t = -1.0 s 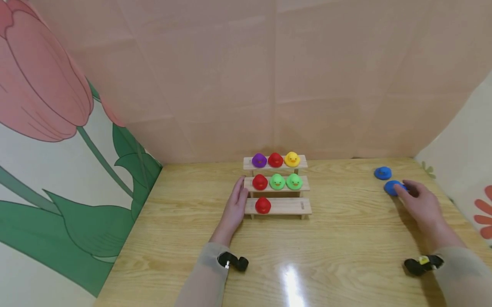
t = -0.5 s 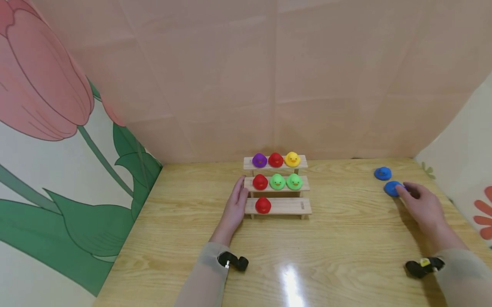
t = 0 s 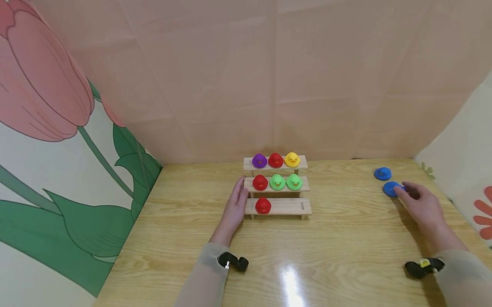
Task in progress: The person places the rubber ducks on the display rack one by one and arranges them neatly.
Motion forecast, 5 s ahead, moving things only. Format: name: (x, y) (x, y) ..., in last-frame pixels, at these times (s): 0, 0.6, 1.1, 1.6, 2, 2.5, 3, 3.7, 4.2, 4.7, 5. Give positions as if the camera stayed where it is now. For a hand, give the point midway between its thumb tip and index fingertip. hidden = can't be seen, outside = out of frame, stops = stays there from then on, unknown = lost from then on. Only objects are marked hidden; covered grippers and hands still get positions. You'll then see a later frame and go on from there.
blue rubber duck: (392, 189) (395, 190) (395, 190) (392, 191) (388, 192) (384, 195) (380, 196) (368, 193) (345, 193) (325, 197) (314, 199)
right hand: (412, 186) (412, 185) (409, 185) (401, 188) (396, 191) (391, 192) (391, 194) (377, 191) (355, 191) (334, 196) (323, 199)

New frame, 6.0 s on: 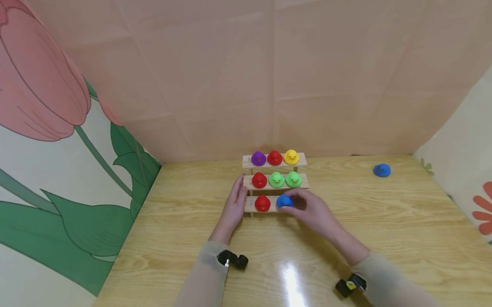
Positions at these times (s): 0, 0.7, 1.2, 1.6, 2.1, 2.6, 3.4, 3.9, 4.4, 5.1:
right hand: (292, 202) (286, 203) (286, 203) (286, 203) (287, 204) (314, 197) (373, 172) (390, 166) (396, 165) (397, 166)

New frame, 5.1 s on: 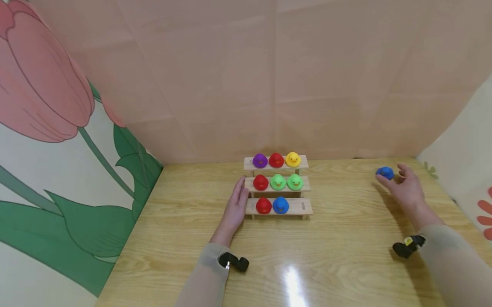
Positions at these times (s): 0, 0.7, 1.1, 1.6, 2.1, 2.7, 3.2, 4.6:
blue rubber duck: (385, 173) (382, 174) (380, 174) (376, 175) (370, 175) (348, 177) (331, 185) (302, 205)
right hand: (399, 169) (394, 172) (392, 173) (387, 173) (380, 174) (357, 177) (340, 186) (310, 208)

